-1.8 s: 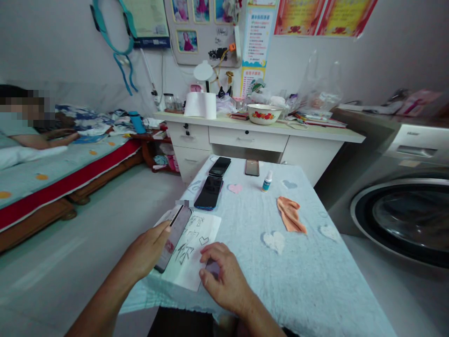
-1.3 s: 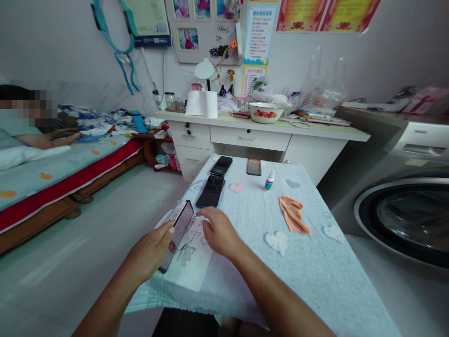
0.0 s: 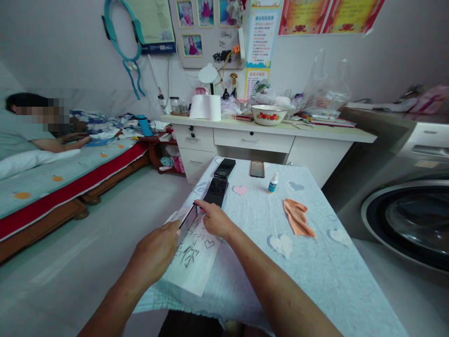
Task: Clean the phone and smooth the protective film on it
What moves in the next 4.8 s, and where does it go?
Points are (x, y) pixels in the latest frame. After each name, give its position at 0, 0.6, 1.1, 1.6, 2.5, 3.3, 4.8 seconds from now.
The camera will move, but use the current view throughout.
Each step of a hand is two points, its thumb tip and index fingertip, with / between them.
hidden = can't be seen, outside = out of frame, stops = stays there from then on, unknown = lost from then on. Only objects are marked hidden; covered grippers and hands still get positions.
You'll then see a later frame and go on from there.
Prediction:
pink smartphone with round camera: (185, 227) (199, 229) (198, 234) (190, 248) hidden hidden hidden
folded white paper with handwriting: (193, 260) (193, 260) (193, 260) (165, 238) (198, 223) (206, 237) (206, 237)
black smartphone with blue edge: (215, 192) (215, 192) (215, 192) (215, 192) (215, 192) (220, 187) (264, 205)
orange cleaning cloth: (298, 218) (298, 218) (298, 218) (298, 218) (298, 218) (291, 209) (290, 212)
left hand: (179, 232)/(185, 225) (193, 246)/(200, 235) (195, 245)/(195, 235) (145, 226)/(136, 223) (216, 241)/(222, 229) (223, 201)/(213, 188) (269, 221)/(254, 199)
right hand: (207, 217)/(194, 202) (230, 234)/(216, 219) (229, 242)/(217, 228) (230, 242)/(217, 230) (247, 225)/(238, 217) (297, 209)/(292, 207) (288, 205)/(289, 206)

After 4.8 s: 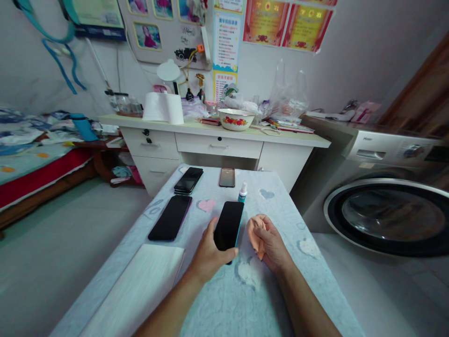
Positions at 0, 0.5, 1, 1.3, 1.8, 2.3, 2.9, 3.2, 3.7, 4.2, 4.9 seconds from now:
black smartphone with blue edge: (229, 227) (234, 232) (224, 246) (228, 253) (232, 260) (226, 267) stops
orange cleaning cloth: (256, 236) (253, 242) (240, 245) (239, 246) (247, 240) (239, 247) (240, 244) (240, 245) (231, 246) (232, 242) (232, 248)
left hand: (234, 247)/(219, 218) (240, 257)/(226, 221) (217, 231)/(217, 222) (214, 233)/(219, 223) (220, 243)/(222, 231) (231, 243)/(234, 226) (229, 240)/(226, 242) (237, 248)/(232, 248) (229, 233)/(229, 231) (235, 241)/(228, 223) (232, 239)/(227, 240)
right hand: (255, 225)/(256, 224) (252, 229)/(250, 231) (245, 236)/(241, 236) (240, 239)/(238, 238) (247, 235)/(253, 235) (239, 246)/(238, 240) (242, 234)/(247, 234) (243, 231)/(247, 233) (239, 243)/(239, 220) (242, 232)/(242, 235) (240, 232)/(241, 234)

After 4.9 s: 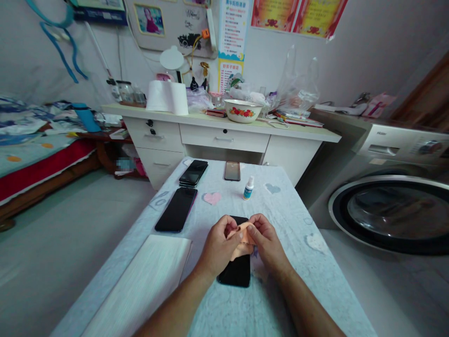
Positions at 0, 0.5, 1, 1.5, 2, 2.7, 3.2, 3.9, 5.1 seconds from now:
orange cleaning cloth: (243, 241) (249, 239) (251, 239) (250, 236) (250, 243) (242, 231) (251, 228) (266, 241) hidden
small teal and white spray bottle: (249, 188) (249, 188) (249, 188) (249, 188) (249, 188) (249, 188) (249, 188) (249, 186) (241, 216)
left hand: (241, 232)/(236, 232) (243, 240)/(252, 230) (243, 231)/(250, 223) (243, 232)/(244, 227) (243, 233)/(247, 231) (224, 220)/(227, 217) (229, 227)/(234, 223) (252, 195)/(248, 178) (248, 214)/(250, 219)
right hand: (249, 225)/(250, 227) (252, 227)/(252, 228) (250, 231)/(250, 225) (246, 233)/(244, 224) (247, 233)/(246, 228) (243, 233)/(242, 232) (253, 222)/(253, 226) (262, 216)/(261, 226) (251, 202)/(248, 211)

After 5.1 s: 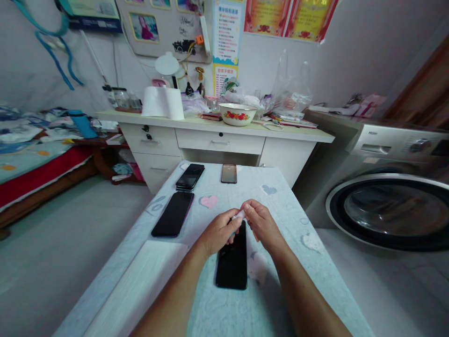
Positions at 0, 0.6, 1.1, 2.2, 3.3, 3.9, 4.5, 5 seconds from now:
small teal and white spray bottle: (236, 219) (235, 214) (221, 215) (221, 208) (224, 216) (230, 212) stops
left hand: (242, 217)/(245, 222) (237, 214)/(239, 206) (222, 206)/(220, 192) (225, 209)/(223, 194) (230, 211)/(228, 197) (233, 217)/(236, 202) (235, 220)/(240, 207) (234, 217)/(239, 207)
right hand: (245, 205)/(243, 214) (256, 202)/(251, 205) (249, 213)/(249, 210) (258, 209)/(255, 201) (251, 212)/(253, 210) (245, 210)/(247, 207) (244, 210)/(242, 206) (242, 211)/(240, 210)

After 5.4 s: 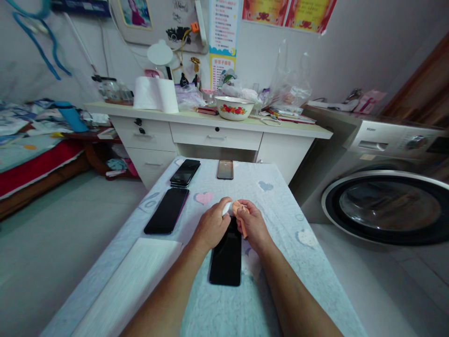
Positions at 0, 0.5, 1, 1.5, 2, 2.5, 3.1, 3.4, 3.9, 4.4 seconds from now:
orange cleaning cloth: (239, 213) (239, 213) (240, 213) (240, 213) (248, 213) hidden hidden hidden (250, 229) (248, 230)
small teal and white spray bottle: (226, 210) (225, 208) (224, 207) (223, 206) (220, 204) (214, 201) (222, 205) (230, 214) stops
left hand: (225, 214)/(232, 200) (225, 213)/(231, 198) (225, 212)/(230, 196) (223, 211)/(227, 195) (222, 208)/(223, 190) (221, 205)/(217, 193) (229, 210)/(230, 200) (236, 218)/(239, 206) (234, 219)/(237, 206) (233, 220)/(236, 211)
right hand: (238, 208)/(238, 205) (238, 208)/(237, 205) (239, 208)/(239, 204) (240, 207)/(239, 204) (248, 204)/(245, 203) (248, 208)/(247, 201) (246, 204)/(244, 202) (249, 202)/(245, 198) (243, 205)/(238, 206) (241, 206)/(238, 209)

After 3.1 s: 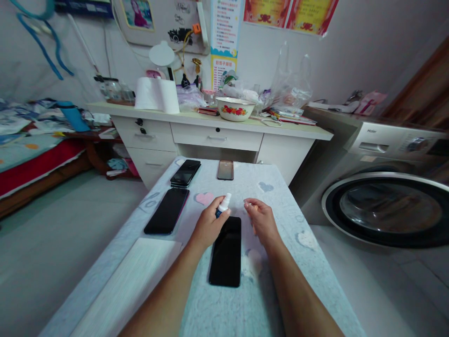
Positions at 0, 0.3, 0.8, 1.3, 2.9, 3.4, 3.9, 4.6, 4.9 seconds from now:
orange cleaning cloth: hidden hidden (250, 230) (248, 231) (252, 216) (252, 221) (251, 221) (242, 225) (239, 230)
small teal and white spray bottle: (222, 206) (230, 214) (230, 216) (229, 216) (214, 191) (223, 187) (229, 184) stops
left hand: (229, 210)/(231, 200) (236, 219)/(239, 206) (234, 220)/(237, 207) (233, 220)/(236, 212) (221, 193)/(220, 190) unknown
right hand: (246, 205)/(244, 203) (249, 202)/(245, 199) (243, 206)/(238, 206) (242, 206)/(238, 209) (251, 212)/(254, 210) (251, 206)/(252, 216) (249, 209)/(250, 208) (238, 215)/(241, 211) (230, 220)/(233, 219)

